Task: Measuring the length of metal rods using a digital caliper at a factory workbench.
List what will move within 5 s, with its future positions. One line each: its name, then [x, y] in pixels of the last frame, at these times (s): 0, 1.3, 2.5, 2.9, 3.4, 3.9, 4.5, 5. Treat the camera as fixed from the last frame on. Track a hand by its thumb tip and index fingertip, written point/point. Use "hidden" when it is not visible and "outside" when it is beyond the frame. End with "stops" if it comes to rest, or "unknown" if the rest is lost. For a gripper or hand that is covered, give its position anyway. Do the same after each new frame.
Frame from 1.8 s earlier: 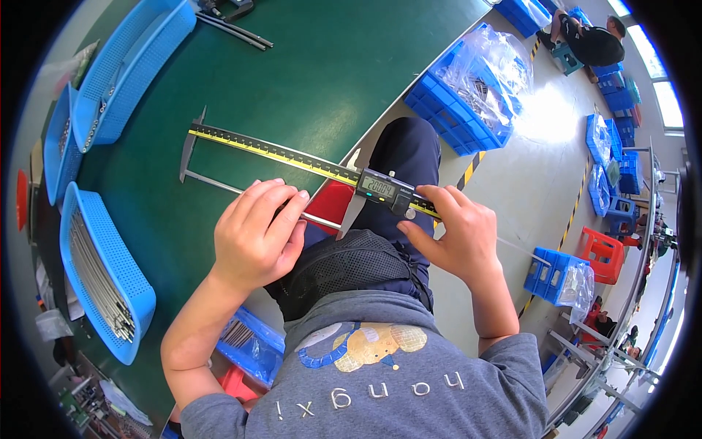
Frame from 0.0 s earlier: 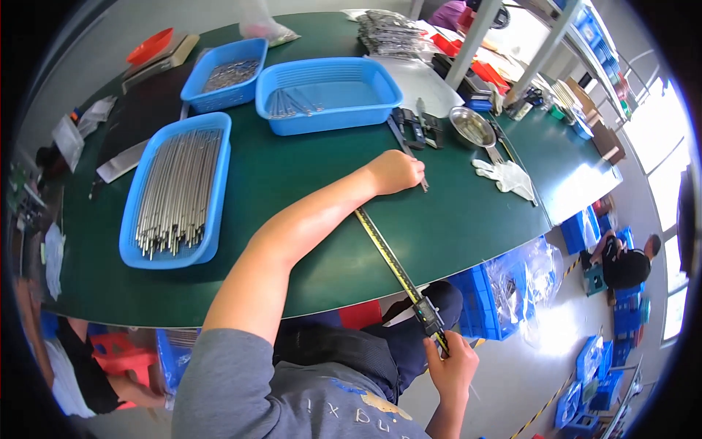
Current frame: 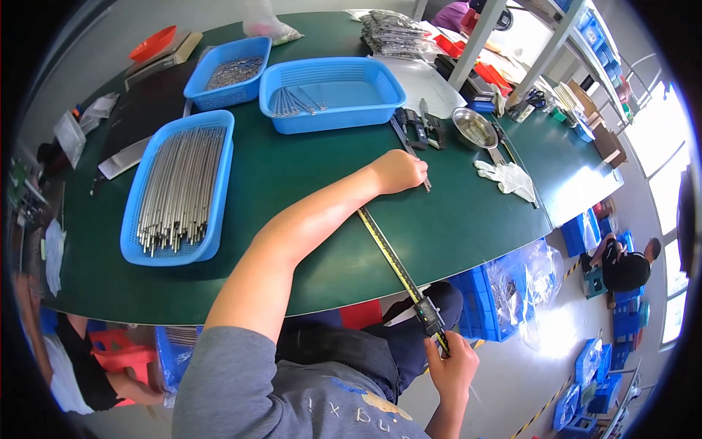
large digital caliper with yellow scale: [400, 271] [388, 267] hidden [394, 270] [387, 273] [384, 276] [385, 274] [396, 276]
thin steel rod: hidden [175, 147] [349, 272] [349, 270] [347, 270] [345, 269] [346, 268] [341, 204]
left hand: [410, 175]/[411, 175] [188, 124]/[188, 118] [364, 306]/[366, 298] [351, 297]/[365, 291] [346, 286]/[360, 284] [346, 284]/[366, 279] [345, 281]/[367, 276] [324, 209]/[332, 202]

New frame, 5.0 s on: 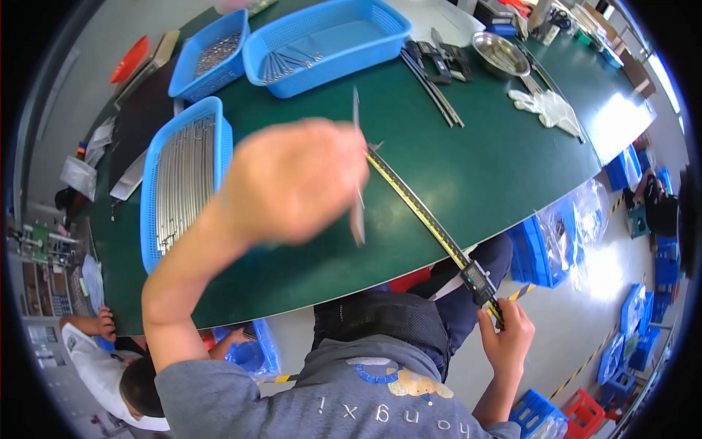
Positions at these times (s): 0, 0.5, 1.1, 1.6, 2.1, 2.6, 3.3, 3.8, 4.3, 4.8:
large digital caliper with yellow scale: [439, 229] [434, 219] [430, 222] [431, 224] [433, 223] [432, 226] [427, 230] stops
thin steel rod: [358, 167] [210, 71] hidden hidden hidden hidden hidden hidden hidden hidden
thin steel rod: hidden hidden [175, 164] [383, 255] [385, 239] stops
left hand: [338, 177]/[344, 168] [218, 80]/[218, 77] [178, 130]/[175, 137] [405, 299]/[423, 291] [410, 287]/[417, 278] [399, 279]/[415, 271] [394, 275]/[408, 266] [393, 269]/[413, 260] stops
right hand: [478, 312]/[495, 305] [482, 308]/[498, 302] [480, 306]/[495, 294] [479, 309]/[495, 291] [480, 308]/[495, 293] [475, 311]/[493, 293] [473, 313]/[490, 304] [468, 312]/[486, 308] [461, 319]/[485, 304] [462, 316]/[486, 303]

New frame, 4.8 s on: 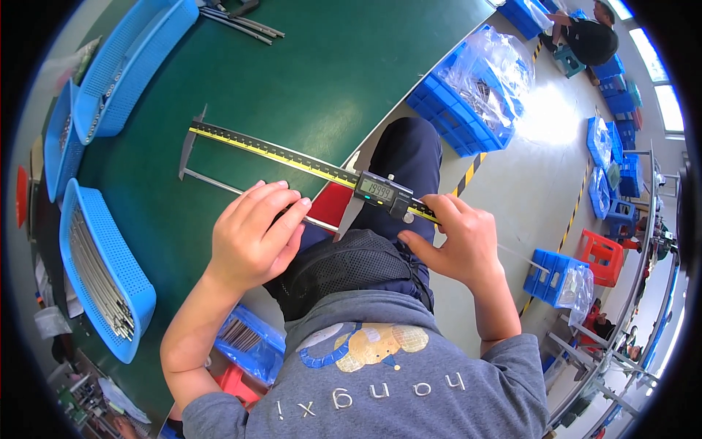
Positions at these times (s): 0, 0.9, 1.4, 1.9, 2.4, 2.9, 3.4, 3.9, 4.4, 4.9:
large digital caliper with yellow scale: [318, 168] [323, 144] [321, 142] [316, 161] [318, 155] [320, 151] [320, 151] [313, 154] [321, 156] [313, 159]
thin steel rod: [261, 200] [99, 103] hidden hidden hidden hidden hidden hidden hidden hidden
thin steel rod: hidden hidden hidden [88, 270] [250, 221] [265, 207] [268, 199] [262, 199] [267, 198] [259, 198]
left hand: [294, 222]/[305, 201] [97, 110]/[99, 103] [91, 226]/[86, 230] [68, 249]/[72, 249] [315, 260]/[321, 245] [333, 255]/[337, 241] [338, 239]/[336, 231] [325, 242]/[327, 227] [330, 237]/[330, 225] [319, 238]/[323, 222]
right hand: [403, 233]/[424, 207] [422, 216]/[436, 195] [427, 209]/[438, 190] [410, 224]/[424, 199] [410, 216]/[435, 201] [414, 217]/[439, 202] [416, 216]/[439, 202] [409, 217]/[431, 198] [423, 222]/[431, 198] [413, 222]/[431, 202]

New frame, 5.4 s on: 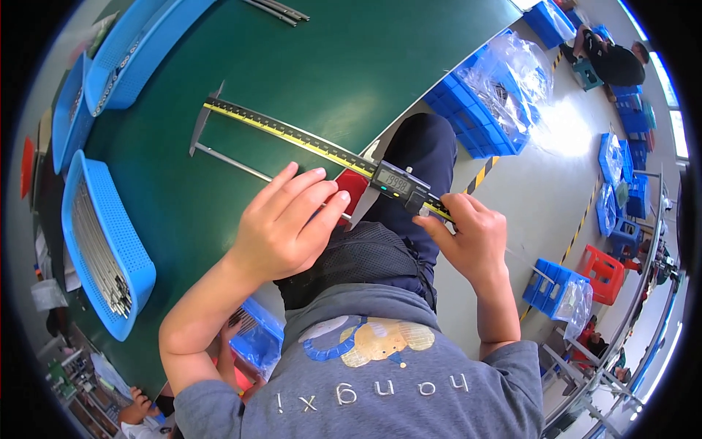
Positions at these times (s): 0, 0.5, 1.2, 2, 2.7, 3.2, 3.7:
large digital caliper with yellow scale: [332, 151] [335, 155] [340, 142] [349, 108] [345, 116] [327, 132] [342, 118]
thin steel rod: [273, 181] [274, 183] [280, 174] [113, 66] hidden hidden hidden
thin steel rod: hidden hidden hidden hidden [122, 236] [163, 213] [287, 160]
left hand: [325, 218]/[344, 195] [318, 212]/[337, 188] [322, 202]/[333, 179] [113, 63]/[115, 53] [101, 186]/[100, 177] [129, 175]/[109, 147] [340, 206]/[341, 194]
right hand: [416, 220]/[444, 211] [410, 232]/[438, 204] [420, 204]/[449, 188] [439, 180]/[459, 166] [433, 184]/[447, 160] [397, 189]/[421, 181] [431, 188]/[445, 171]

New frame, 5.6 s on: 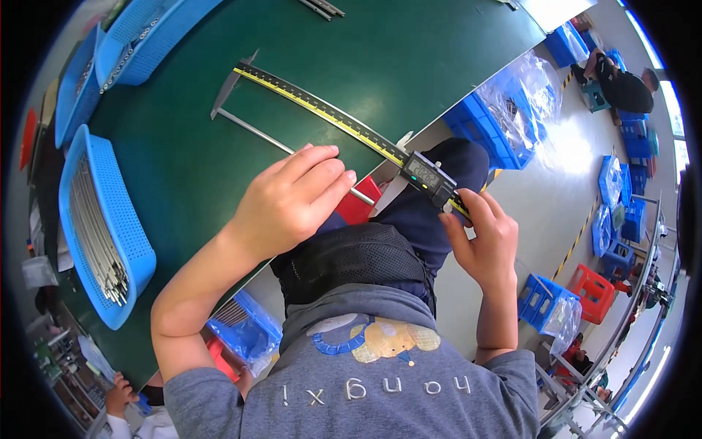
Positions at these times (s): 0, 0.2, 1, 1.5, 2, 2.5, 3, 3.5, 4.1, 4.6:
large digital caliper with yellow scale: [356, 130] [357, 129] [360, 138] [361, 140] [354, 144] [361, 137] [361, 151] [359, 151] [377, 153] [365, 144]
thin steel rod: [296, 155] [296, 154] [294, 158] [294, 160] [294, 168] [300, 162] [296, 174] [297, 173] [309, 24] [301, 5]
left hand: [332, 190]/[348, 176] [330, 191]/[348, 174] [322, 191]/[344, 167] [317, 187]/[333, 178] [324, 196]/[335, 184] [325, 194]/[337, 183] [319, 199]/[339, 179] [329, 206]/[344, 186] [328, 56]/[334, 44] [303, 8]/[314, 3]
right hand: [444, 215]/[458, 194] [439, 214]/[458, 198] [428, 223]/[454, 198] [431, 222]/[454, 208] [438, 225]/[456, 212] [441, 224]/[463, 214] [432, 236]/[459, 217] [430, 233]/[456, 214] [437, 224]/[459, 212] [434, 224]/[456, 213]

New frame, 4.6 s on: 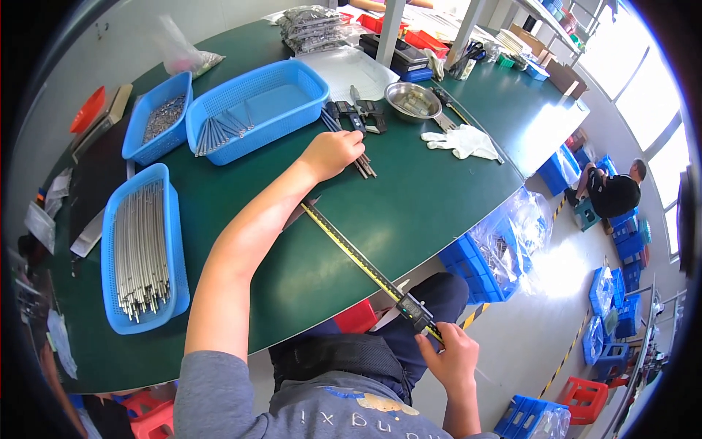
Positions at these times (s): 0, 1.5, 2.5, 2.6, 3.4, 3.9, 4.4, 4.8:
large digital caliper with yellow scale: [372, 271] [356, 281] [349, 284] [348, 283] [347, 282] [353, 278] stops
thin steel rod: [346, 148] [321, 153] [321, 153] [321, 153] [321, 153] [321, 153] [321, 153] [331, 158]
small black digital measuring gauge: [369, 112] [368, 116] [368, 86] stops
small black digital measuring gauge: [349, 115] [349, 115] [353, 123] [357, 119] [342, 88] stops
left hand: [348, 152]/[355, 151] [363, 133]/[362, 97] [346, 148]/[339, 109] [350, 142]/[335, 111] [344, 109]/[342, 94] [299, 134]/[283, 124] [333, 157]/[324, 132] [369, 185]/[350, 150]
right hand: [416, 337]/[435, 330] [405, 342]/[422, 336] [402, 348]/[421, 338] [401, 349]/[419, 339] [401, 350]/[420, 339] [403, 346]/[421, 335] stops

